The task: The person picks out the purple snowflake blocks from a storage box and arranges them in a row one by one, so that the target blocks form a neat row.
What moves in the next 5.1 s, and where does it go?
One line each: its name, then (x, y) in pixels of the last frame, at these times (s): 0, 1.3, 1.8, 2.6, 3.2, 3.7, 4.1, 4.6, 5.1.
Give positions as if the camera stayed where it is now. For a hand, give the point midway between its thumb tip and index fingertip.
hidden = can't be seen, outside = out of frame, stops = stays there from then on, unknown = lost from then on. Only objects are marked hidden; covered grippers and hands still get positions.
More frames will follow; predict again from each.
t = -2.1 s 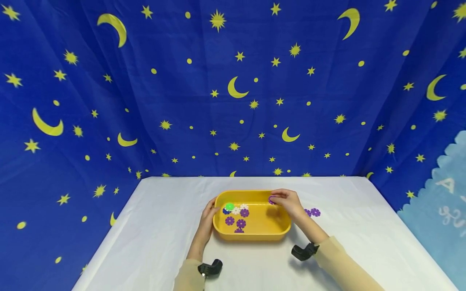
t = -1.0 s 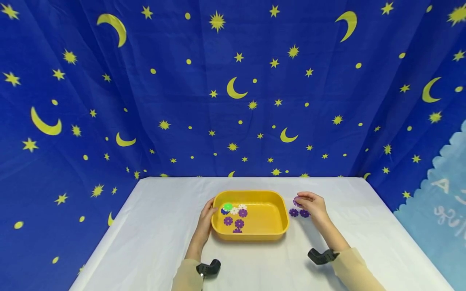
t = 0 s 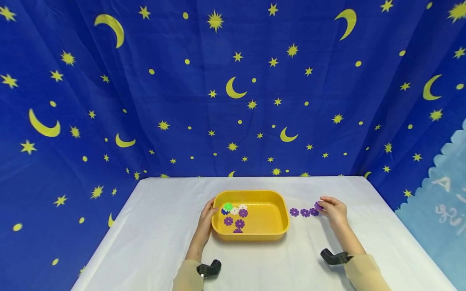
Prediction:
right hand: (319, 200) (326, 204) (323, 201) (306, 194) (293, 193) (278, 194) (271, 196) (263, 197) (255, 199)

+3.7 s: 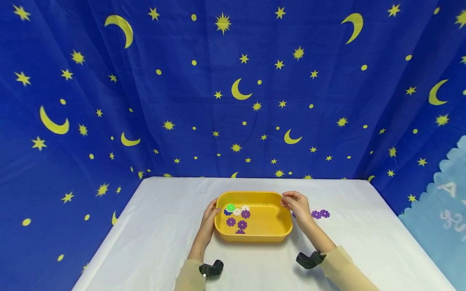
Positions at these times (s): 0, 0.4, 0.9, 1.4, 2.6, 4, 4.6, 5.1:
purple snowflake block: (245, 214) (245, 214) (245, 214) (245, 214) (246, 214) (246, 211) (249, 208) (260, 207)
right hand: (282, 195) (274, 198) (266, 198) (258, 201) (243, 211) (241, 209) (244, 204) (255, 203)

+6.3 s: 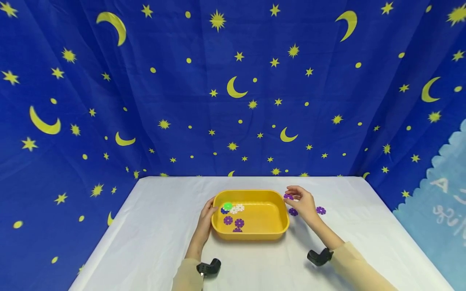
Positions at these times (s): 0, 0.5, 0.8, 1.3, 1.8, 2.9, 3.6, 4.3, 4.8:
purple snowflake block: (288, 196) (301, 196) (309, 196) (321, 198) (327, 201) (329, 210) stops
right hand: (284, 194) (297, 194) (305, 193) (317, 195) (324, 198) (327, 204) (304, 194) (274, 197) (253, 206)

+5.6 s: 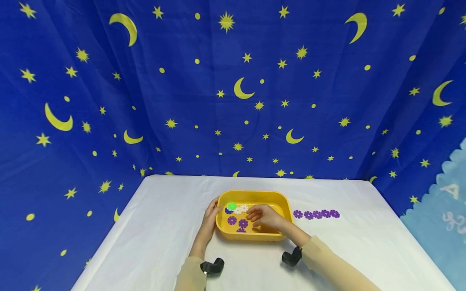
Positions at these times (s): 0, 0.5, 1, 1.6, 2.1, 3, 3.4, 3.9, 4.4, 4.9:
purple snowflake block: (243, 223) (243, 223) (244, 224) (243, 219) (248, 213) (277, 201) (286, 199) (299, 199) (311, 203) (327, 205)
right hand: (248, 220) (242, 223) (240, 224) (240, 218) (245, 213) (275, 201) (284, 199) (298, 199) (310, 203) (326, 205)

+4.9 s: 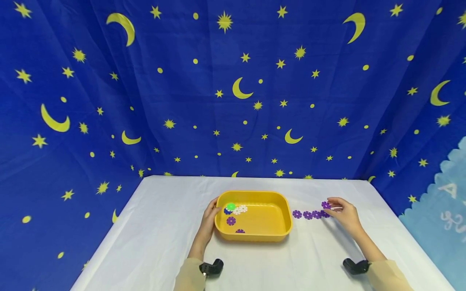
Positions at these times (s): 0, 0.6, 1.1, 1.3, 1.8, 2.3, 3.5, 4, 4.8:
purple snowflake block: (326, 205) (338, 207) (344, 211) stops
right hand: (325, 205) (338, 207) (344, 212) (344, 213) (327, 205) (295, 200) (256, 210) (245, 222) (238, 228)

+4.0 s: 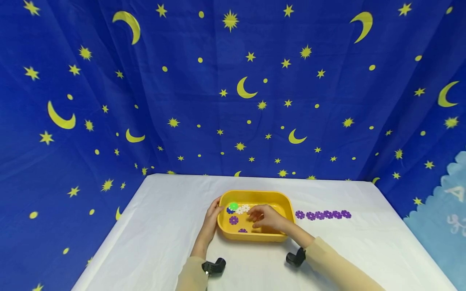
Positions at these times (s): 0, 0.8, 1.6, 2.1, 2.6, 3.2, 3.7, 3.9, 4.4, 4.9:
purple snowflake block: (242, 230) (242, 230) (244, 230) (248, 229) (248, 226) (260, 207) (280, 201) (289, 200) (306, 201) (327, 204)
right hand: (248, 221) (241, 227) (240, 229) (242, 233) (243, 223) (259, 205) (279, 198) (288, 196) (307, 197) (326, 201)

